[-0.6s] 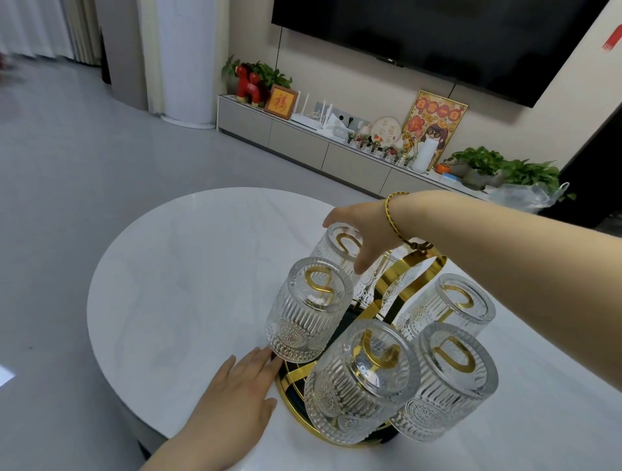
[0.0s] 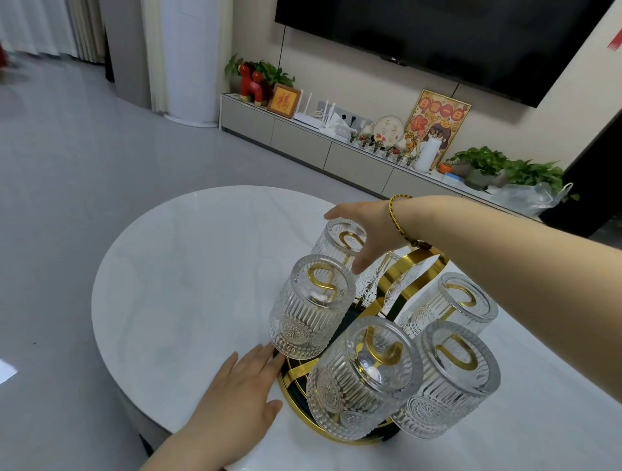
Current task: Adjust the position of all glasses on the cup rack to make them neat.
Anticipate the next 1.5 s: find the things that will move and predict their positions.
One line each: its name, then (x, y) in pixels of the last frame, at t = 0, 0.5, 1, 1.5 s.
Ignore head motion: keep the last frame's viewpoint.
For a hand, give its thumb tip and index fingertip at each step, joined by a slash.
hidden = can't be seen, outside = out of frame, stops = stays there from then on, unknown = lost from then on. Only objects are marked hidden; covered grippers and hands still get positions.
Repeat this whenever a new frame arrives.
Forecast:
right hand: (345, 274)/(321, 215) (329, 292)/(290, 224) (315, 314)/(294, 255) (306, 312)/(275, 240)

